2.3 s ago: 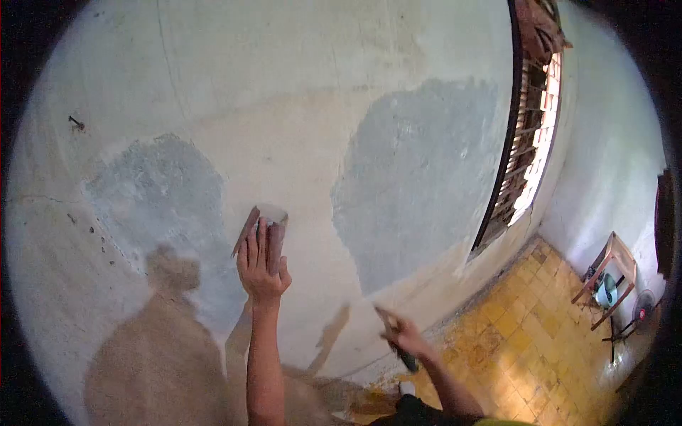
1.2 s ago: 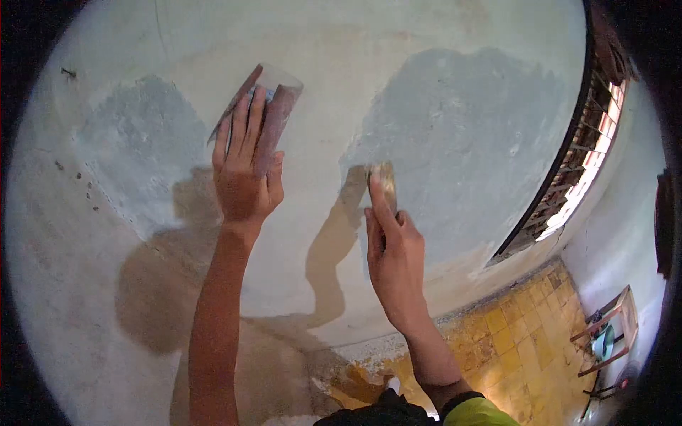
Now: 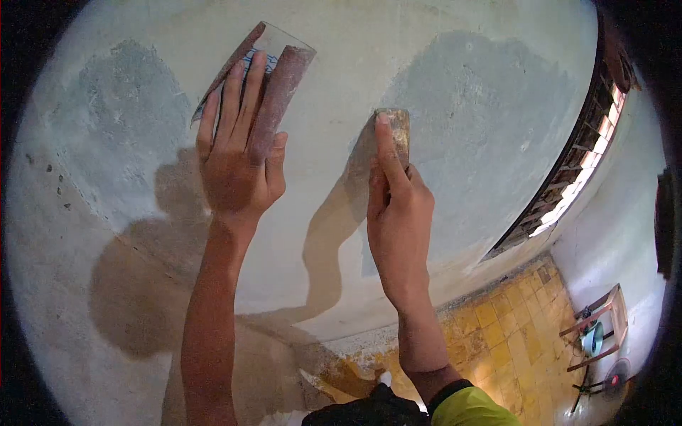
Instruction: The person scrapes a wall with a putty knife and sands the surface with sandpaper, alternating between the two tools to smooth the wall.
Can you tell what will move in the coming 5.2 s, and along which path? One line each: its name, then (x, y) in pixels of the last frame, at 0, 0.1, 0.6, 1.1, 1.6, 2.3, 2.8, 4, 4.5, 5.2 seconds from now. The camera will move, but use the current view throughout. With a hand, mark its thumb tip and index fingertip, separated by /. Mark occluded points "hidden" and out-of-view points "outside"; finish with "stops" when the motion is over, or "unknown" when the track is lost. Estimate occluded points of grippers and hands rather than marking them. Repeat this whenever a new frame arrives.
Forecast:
curled sandpaper sheet: (259, 83) (259, 84) (257, 84) (259, 83) (262, 81) (262, 82) (260, 84) (258, 83) (267, 84) (337, 350)
putty knife with black handle: (394, 160) (393, 169) (391, 157) (392, 140) (384, 168) (399, 147) (399, 150) (409, 117) (397, 356) (431, 356)
left hand: (280, 125)/(272, 71) (281, 123)/(273, 68) (281, 128)/(274, 73) (281, 127)/(273, 71) (287, 131)/(282, 69) (282, 129)/(277, 71) (283, 126)/(273, 71) (280, 131)/(271, 69) (290, 131)/(271, 77) (347, 356)/(336, 352)
right hand: (379, 175)/(382, 125) (379, 175)/(381, 127) (372, 175)/(380, 118) (374, 161)/(386, 108) (369, 168)/(383, 123) (381, 163)/(384, 112) (381, 161)/(387, 108) (386, 142)/(393, 87) (385, 355)/(383, 337) (426, 360)/(419, 354)

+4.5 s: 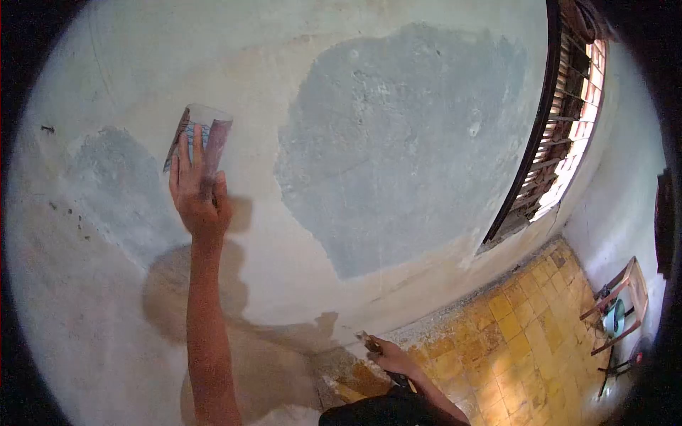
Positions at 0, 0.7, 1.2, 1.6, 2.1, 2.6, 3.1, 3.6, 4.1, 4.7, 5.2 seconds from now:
curled sandpaper sheet: (200, 142) (332, 351) (337, 388) (357, 419) (337, 395) (261, 277) (252, 241) stops
putty knife with black handle: (382, 354) (425, 353) (420, 349) (421, 380) (402, 338) (346, 252) (342, 247) (343, 247) (339, 248) stops
left hand: (222, 171)/(203, 135) (341, 356)/(333, 354) (345, 387)/(332, 380) (361, 416)/(351, 407) (343, 397)/(336, 383) (286, 286)/(257, 263) (276, 245)/(250, 227) (276, 246)/(254, 228) unknown
right hand: (368, 353)/(368, 336) (420, 358)/(414, 352) (414, 349)/(413, 352) (418, 378)/(417, 385) (395, 335)/(398, 342) (344, 256)/(350, 268) (334, 249)/(343, 258) (334, 249)/(342, 258) (333, 248)/(341, 262) (330, 247)/(338, 260) (324, 246)/(336, 262)

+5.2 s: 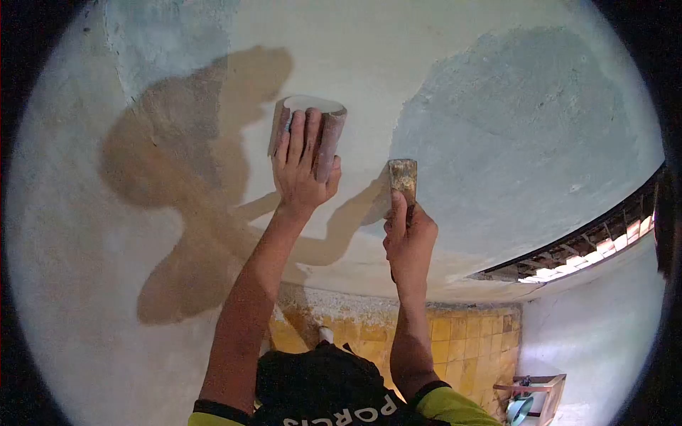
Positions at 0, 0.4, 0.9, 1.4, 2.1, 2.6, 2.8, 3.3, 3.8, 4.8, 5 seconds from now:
putty knife with black handle: (403, 202) (401, 197) (402, 197) (402, 200) (398, 194) (399, 198) (400, 196) (399, 190) stops
right hand: (395, 191)/(389, 217) (394, 191)/(386, 214) (394, 188)/(383, 212) (393, 189)/(382, 209) (393, 184)/(379, 209) (394, 185)/(380, 207) (393, 185)/(379, 205) (394, 184)/(378, 208) (391, 181)/(377, 205) stops

